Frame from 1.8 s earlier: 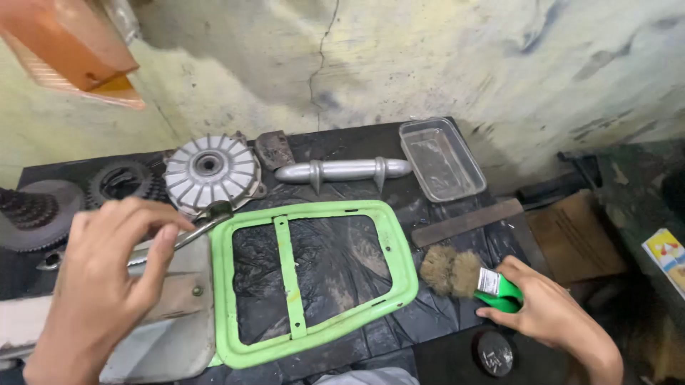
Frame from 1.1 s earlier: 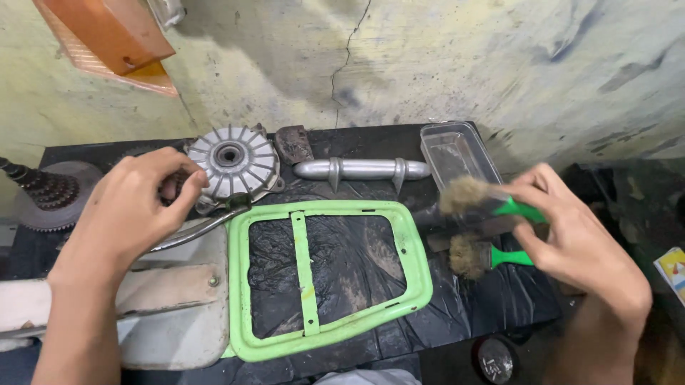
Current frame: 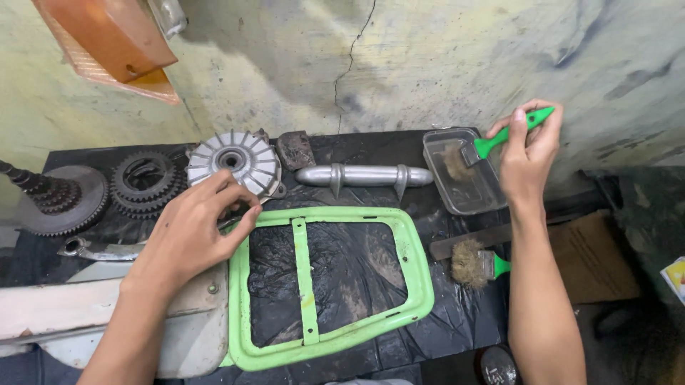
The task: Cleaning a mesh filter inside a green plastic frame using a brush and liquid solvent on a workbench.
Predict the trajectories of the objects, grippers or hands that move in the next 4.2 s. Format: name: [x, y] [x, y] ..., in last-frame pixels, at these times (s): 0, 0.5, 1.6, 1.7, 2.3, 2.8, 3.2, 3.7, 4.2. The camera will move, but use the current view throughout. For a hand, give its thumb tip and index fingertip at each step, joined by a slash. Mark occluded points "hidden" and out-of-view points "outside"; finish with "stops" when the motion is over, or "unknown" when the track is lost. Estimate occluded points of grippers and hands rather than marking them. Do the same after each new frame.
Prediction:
green-handled paintbrush: [496, 139] [489, 148] [480, 152] [478, 154] [401, 182] [410, 184] [423, 184] [414, 207] [414, 210]
left hand: [255, 211]/[250, 207] [255, 210]/[249, 210] [255, 210]/[250, 211] [255, 211]/[249, 211] [256, 210]/[250, 210] [279, 230]/[275, 221] [316, 263]/[301, 240] [311, 265]/[297, 234] [312, 267]/[299, 235]
right hand: [521, 110]/[523, 113] [506, 115]/[508, 116] [489, 121]/[487, 122] [489, 121]/[486, 122] [422, 148]/[422, 146] [427, 146]/[428, 144] [434, 145]/[430, 145] [406, 172]/[404, 176] [409, 172]/[408, 176]

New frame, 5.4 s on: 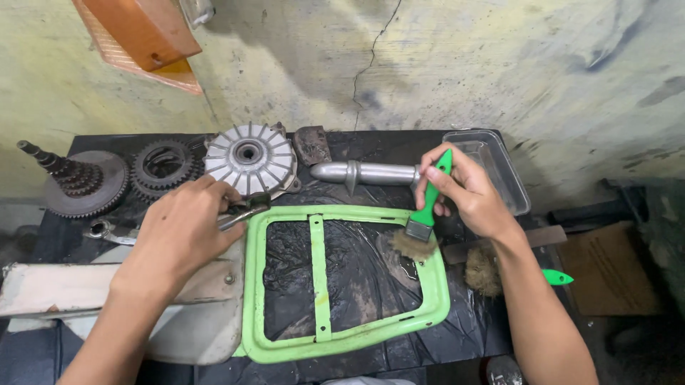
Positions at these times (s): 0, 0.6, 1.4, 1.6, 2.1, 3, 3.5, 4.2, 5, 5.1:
green-handled paintbrush: [427, 209] [436, 207] [429, 193] [446, 189] [434, 192] [431, 189] [443, 187] [439, 191] [430, 231] [432, 213]
curved chrome metal lever: [171, 235] [174, 230] [158, 233] [139, 240] stops
left hand: [239, 225]/[231, 202] [228, 226]/[229, 200] [208, 223]/[209, 202] [229, 187]/[247, 171] [278, 190]/[292, 183] [249, 175]/[267, 172] [251, 177]/[268, 175] [251, 178]/[269, 178] [259, 180]/[273, 179] [262, 182]/[276, 183]
right hand: [427, 171]/[417, 170] [433, 166]/[435, 172] [438, 158]/[439, 159] [451, 150]/[454, 157] [442, 151]/[438, 150] [439, 152]/[441, 148] [454, 146]/[457, 144] [441, 154]/[447, 151] [417, 200]/[414, 202] [429, 178]/[426, 179]

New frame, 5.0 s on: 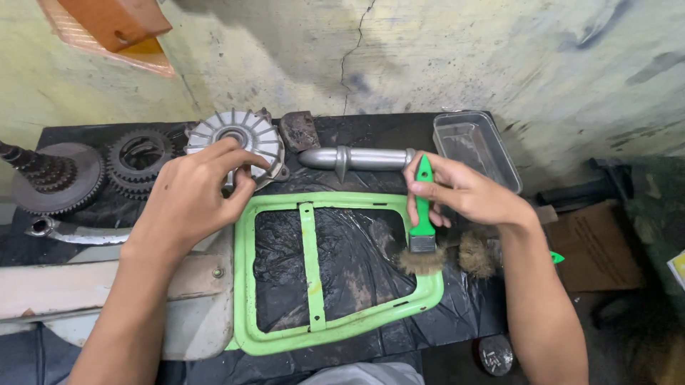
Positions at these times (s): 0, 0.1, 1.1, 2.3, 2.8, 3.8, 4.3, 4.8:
green-handled paintbrush: [423, 218] [425, 200] [418, 234] [400, 176] [421, 180] [422, 172] [365, 179] [351, 188]
left hand: [243, 170]/[259, 169] [247, 173]/[262, 174] [248, 175]/[261, 177] [247, 175]/[260, 175] [246, 173]/[259, 175] [238, 170]/[250, 171] [223, 162]/[237, 164] [223, 163]/[236, 165]
right hand: [409, 186]/[406, 189] [421, 164]/[418, 165] [404, 204]/[392, 198] [410, 151]/[412, 142] [421, 145]/[424, 141] [436, 137]/[441, 131] [386, 172]/[385, 166] [375, 183]/[375, 178]

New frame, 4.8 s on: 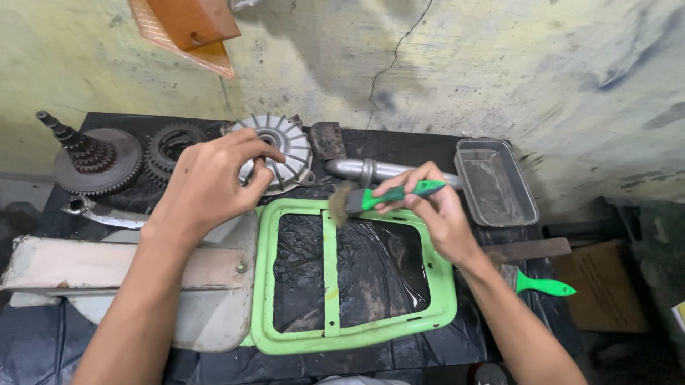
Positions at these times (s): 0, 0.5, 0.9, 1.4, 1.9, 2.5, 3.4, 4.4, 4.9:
green-handled paintbrush: [381, 198] [381, 198] [404, 194] [397, 194] [373, 200] [378, 200] [386, 198] [456, 244] [473, 242]
left hand: [266, 161]/[276, 164] [268, 160]/[276, 163] [280, 168]/[286, 168] [302, 188]/[300, 186] [309, 201]/[311, 168] [296, 179]/[309, 137] [291, 172]/[305, 150] [292, 172]/[306, 155] [291, 173]/[305, 157]
right hand: [405, 195]/[405, 191] [397, 198]/[402, 193] [424, 185]/[428, 173] [421, 182]/[423, 172] [393, 190]/[395, 180] [397, 189]/[398, 187] [405, 187]/[409, 183] [472, 224]/[483, 223] [492, 221]/[497, 216]

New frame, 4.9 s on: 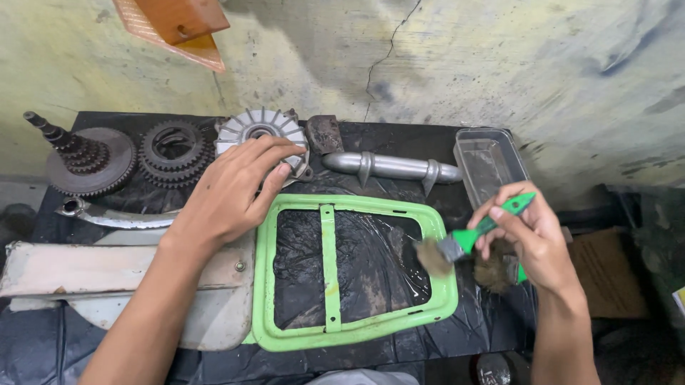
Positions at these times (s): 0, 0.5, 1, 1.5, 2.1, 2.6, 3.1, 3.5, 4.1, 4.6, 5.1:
green-handled paintbrush: [474, 234] [479, 238] [442, 279] [430, 300] [398, 308] [396, 311] [394, 316] [435, 315] [379, 335] [393, 326] [421, 327]
right hand: [493, 212]/[498, 208] [500, 218]/[503, 211] [459, 253]/[466, 247] [452, 274]/[462, 271] [421, 285]/[430, 286] [415, 299]/[425, 292] [404, 315]/[417, 310] [449, 308]/[463, 308] [404, 339]/[412, 340] [419, 326]/[425, 324] [451, 324]/[460, 320]

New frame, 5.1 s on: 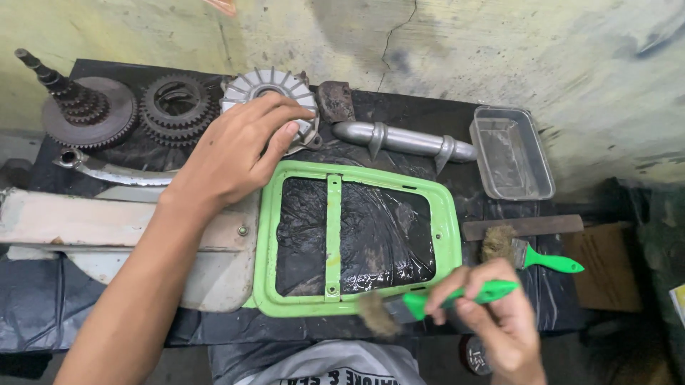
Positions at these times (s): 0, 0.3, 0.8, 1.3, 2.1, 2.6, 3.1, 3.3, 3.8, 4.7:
green-handled paintbrush: [430, 303] [405, 308] [352, 292] [334, 269] [323, 201] [322, 204] [318, 219] [317, 215] [346, 181] [364, 178]
right hand: [462, 301]/[472, 298] [435, 307]/[443, 308] [383, 285]/[385, 280] [357, 258]/[354, 257] [336, 188]/[341, 183] [336, 188]/[344, 184] [327, 208]/[342, 203] [324, 205]/[334, 200] [351, 181]/[365, 179] [373, 167]/[387, 165]

